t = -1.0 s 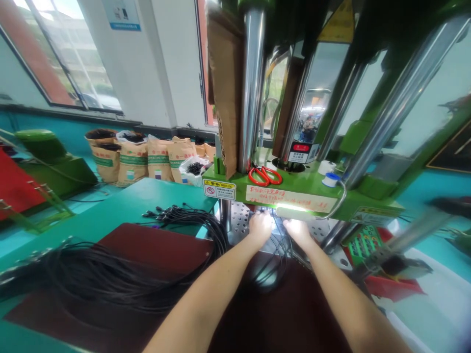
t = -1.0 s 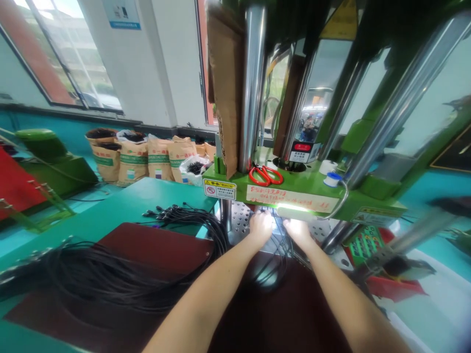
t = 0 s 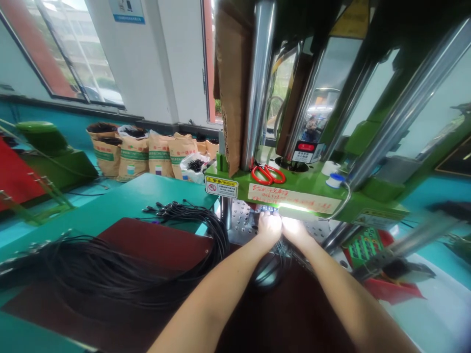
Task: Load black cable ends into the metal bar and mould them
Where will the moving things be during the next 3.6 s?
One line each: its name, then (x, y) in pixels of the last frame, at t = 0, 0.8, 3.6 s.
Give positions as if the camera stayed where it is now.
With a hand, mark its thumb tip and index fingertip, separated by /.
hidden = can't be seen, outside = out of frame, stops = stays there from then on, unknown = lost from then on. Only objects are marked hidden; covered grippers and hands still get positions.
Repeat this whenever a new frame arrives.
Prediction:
metal bar loaded with black cables: (282, 229) (277, 223) (276, 221)
left hand: (278, 219)/(277, 220) (278, 221)/(277, 214) (175, 352)/(169, 337)

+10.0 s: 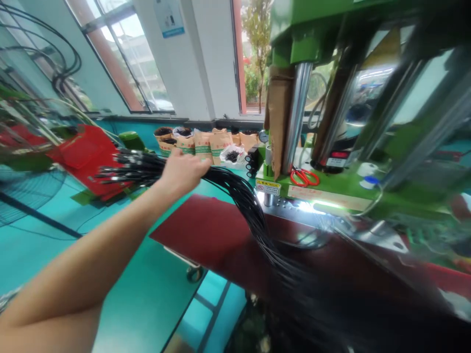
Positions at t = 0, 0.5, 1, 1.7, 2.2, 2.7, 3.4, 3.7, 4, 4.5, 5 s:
large bundle of black cables: (278, 260) (275, 279) (275, 281) (253, 267) (225, 269) (232, 259) (232, 257) (232, 258) (228, 257) (239, 256) (237, 256)
left hand: (195, 170)/(202, 171) (164, 165)/(172, 165) (184, 156)/(164, 155) (123, 170)/(86, 168) (160, 180)/(156, 175) (172, 204)/(178, 201) (166, 225)/(173, 222) (162, 227)/(170, 220) (158, 201)/(164, 202) (197, 196)/(203, 195) (165, 245)/(185, 221)

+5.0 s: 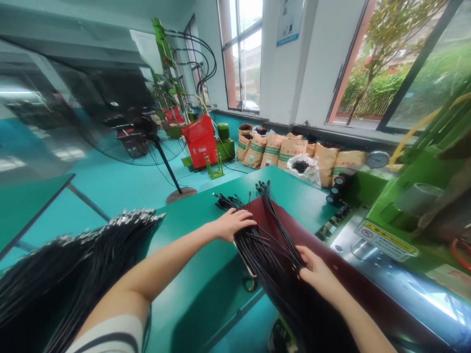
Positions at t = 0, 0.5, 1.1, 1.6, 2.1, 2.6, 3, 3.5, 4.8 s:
large bundle of black cables: (305, 306) (295, 295) (292, 292) (290, 286) (291, 292) (293, 294) (302, 311) outside outside
left hand: (233, 237)/(255, 223) (240, 230)/(249, 226) (239, 202)/(243, 204) (269, 200)/(271, 202) (251, 221)/(251, 215) (242, 213)/(244, 208) (266, 220)/(258, 221) (256, 216)/(252, 217) (349, 321)/(359, 305)
right hand: (300, 273)/(287, 249) (274, 263)/(270, 247) (280, 251)/(271, 241) (278, 240)/(278, 228) (280, 250)/(271, 229) (273, 252)/(264, 235) (280, 271)/(275, 253) outside outside

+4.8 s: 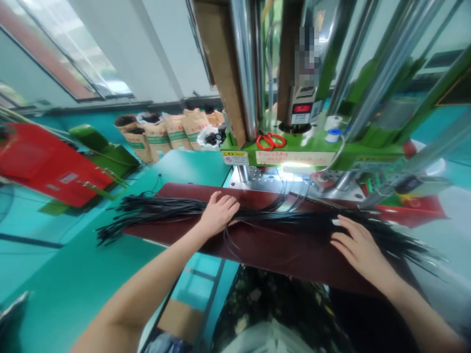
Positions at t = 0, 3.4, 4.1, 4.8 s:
large bundle of black cables: (265, 218) (263, 223) (238, 229) (238, 229)
small bunch of black cables with white ends: hidden (294, 297) (267, 314) (279, 308)
left hand: (238, 218)/(242, 205) (250, 230)/(248, 228) (241, 269)/(241, 269) (237, 271)/(237, 273)
right hand: (334, 241)/(331, 238) (348, 248)/(338, 247) (287, 244)/(286, 245) unknown

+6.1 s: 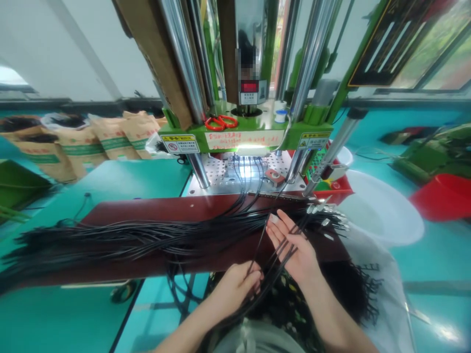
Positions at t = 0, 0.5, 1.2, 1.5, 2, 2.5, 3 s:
small bunch of black cables with white ends: (263, 277) (261, 278) (259, 275) (259, 275) (261, 260) (259, 277) (267, 278)
left hand: (261, 271)/(260, 285) (254, 286)/(247, 297) (247, 289)/(238, 297) (268, 284)/(267, 278) (267, 255)/(264, 260) (266, 281)/(264, 285) (276, 284)/(278, 292)
right hand: (288, 233)/(282, 212) (295, 229)/(290, 212) (304, 227)/(297, 220) (287, 236)/(282, 226) (267, 252)/(267, 251) (274, 255)/(276, 245) (274, 257)/(264, 239)

